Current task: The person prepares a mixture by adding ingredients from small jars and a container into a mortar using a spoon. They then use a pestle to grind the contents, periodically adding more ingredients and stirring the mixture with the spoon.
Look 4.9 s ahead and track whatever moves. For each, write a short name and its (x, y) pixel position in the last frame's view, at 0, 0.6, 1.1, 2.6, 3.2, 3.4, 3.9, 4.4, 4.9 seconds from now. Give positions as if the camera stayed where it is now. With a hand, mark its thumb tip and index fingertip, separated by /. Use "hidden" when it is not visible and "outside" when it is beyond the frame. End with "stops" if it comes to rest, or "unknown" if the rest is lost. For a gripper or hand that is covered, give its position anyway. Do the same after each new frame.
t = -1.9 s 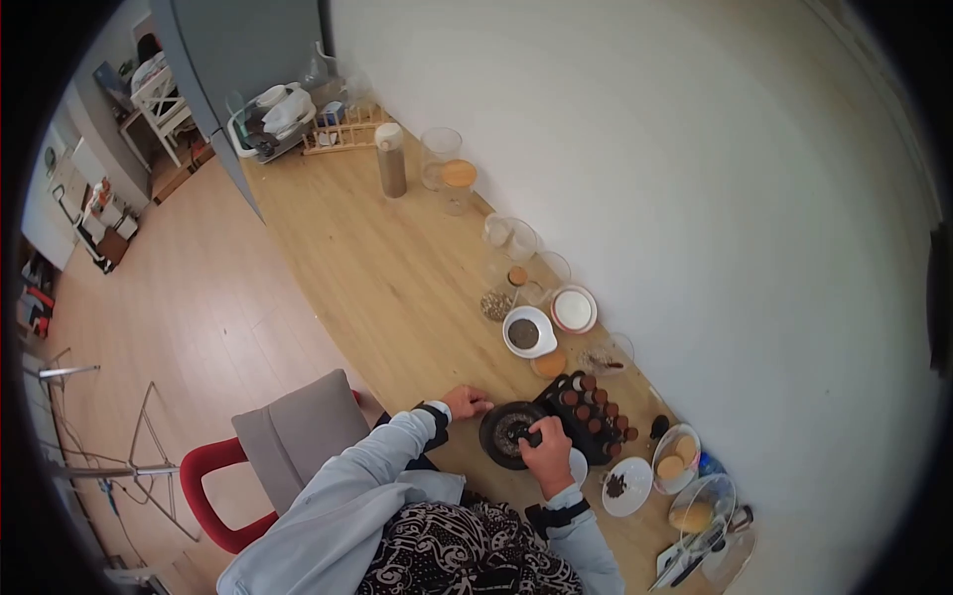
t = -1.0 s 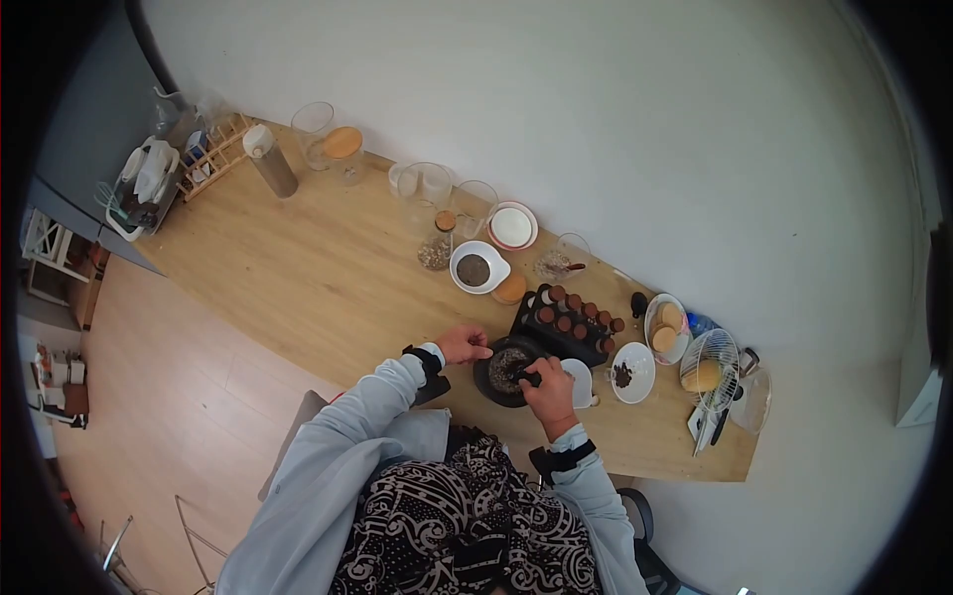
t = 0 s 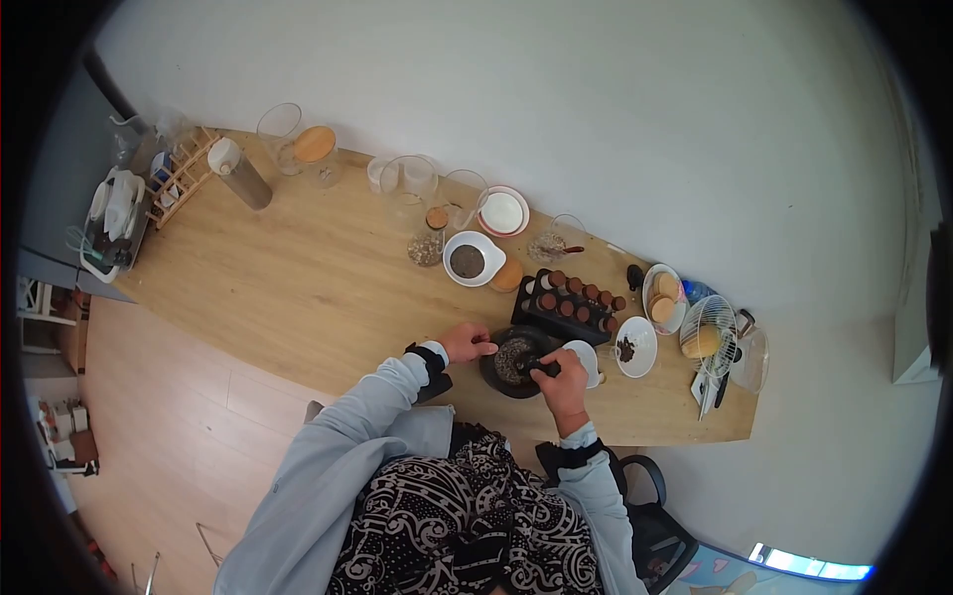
left hand: (496, 348)/(484, 348) (495, 348)/(484, 351) (492, 346)/(483, 351) (495, 350)/(509, 323) stops

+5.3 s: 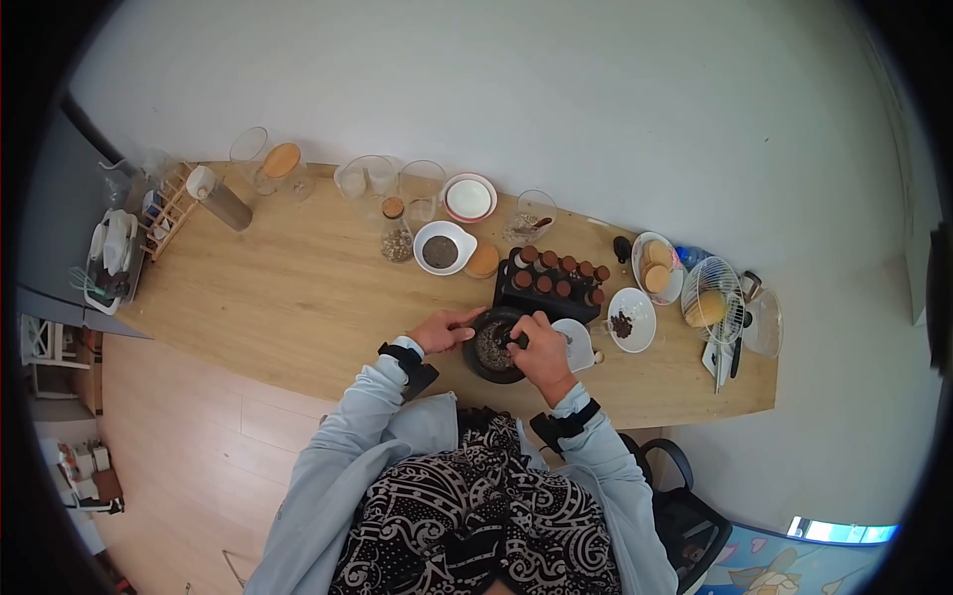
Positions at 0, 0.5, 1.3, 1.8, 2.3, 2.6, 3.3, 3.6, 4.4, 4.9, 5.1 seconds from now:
left hand: (472, 334)/(483, 308) (464, 337)/(469, 332) (478, 340)/(479, 311) stops

